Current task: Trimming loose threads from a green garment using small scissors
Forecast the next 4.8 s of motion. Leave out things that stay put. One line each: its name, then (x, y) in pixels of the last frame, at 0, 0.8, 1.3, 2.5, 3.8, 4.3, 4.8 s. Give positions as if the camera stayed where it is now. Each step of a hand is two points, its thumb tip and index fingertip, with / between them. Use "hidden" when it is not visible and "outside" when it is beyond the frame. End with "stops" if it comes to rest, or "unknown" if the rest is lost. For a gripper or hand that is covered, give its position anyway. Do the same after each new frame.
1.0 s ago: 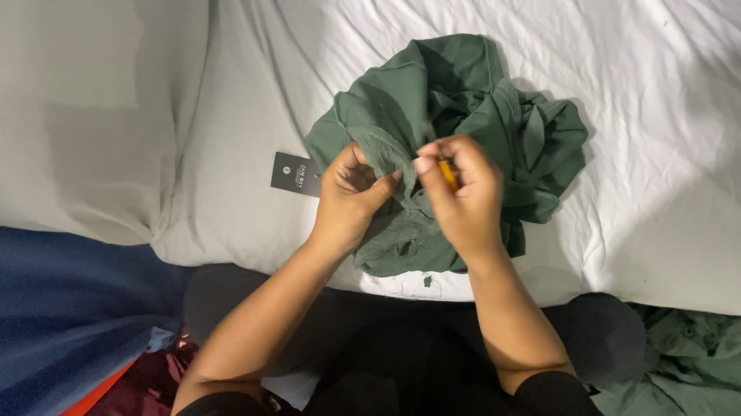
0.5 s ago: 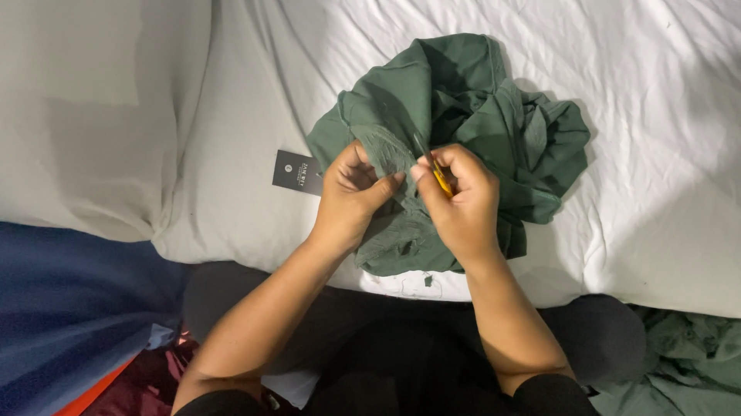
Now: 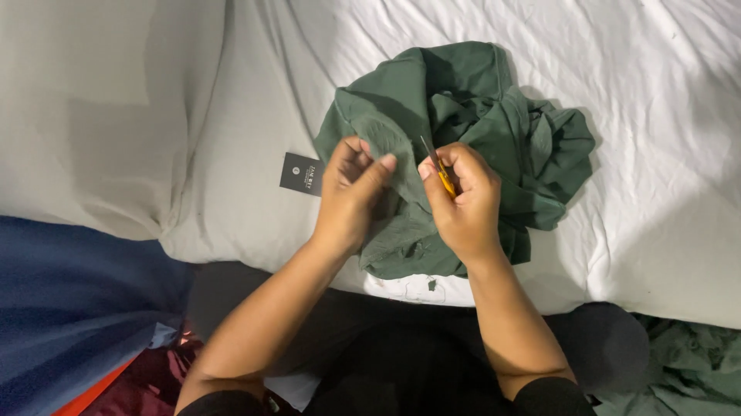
green garment with black tag: (452, 136) (452, 141) (451, 143) (457, 150) (459, 156) stops
small yellow-handled scissors: (440, 170) (441, 182) (486, 152) (589, 128) (392, 213) (392, 192) (396, 185)
loose green thread: hidden (410, 141) (426, 139) hidden hidden hidden hidden
left hand: (389, 161)/(374, 159) (400, 165)/(371, 147) (397, 168)/(370, 127) (391, 171)/(374, 142) (351, 130)/(359, 140) (357, 138)/(366, 144) (360, 141)/(368, 149)
right hand: (426, 166)/(425, 172) (413, 183)/(419, 178) (464, 148)/(459, 157) (556, 122)/(558, 122) (403, 201)/(374, 202) (400, 180)/(376, 188) (404, 175)/(383, 186)

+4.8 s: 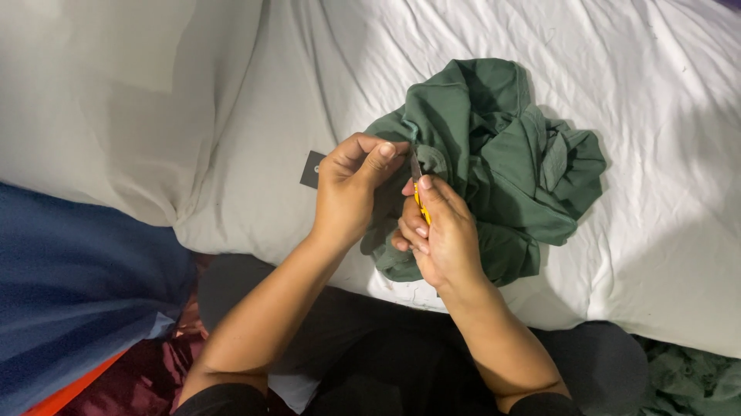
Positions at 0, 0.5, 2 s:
small yellow-handled scissors: (419, 188) (534, 166) (512, 240)
left hand: (391, 143)/(397, 151) (475, 295)/(452, 290) (410, 159)/(389, 185)
right hand: (428, 180)/(407, 189) (494, 171)/(491, 156) (503, 189)/(502, 204)

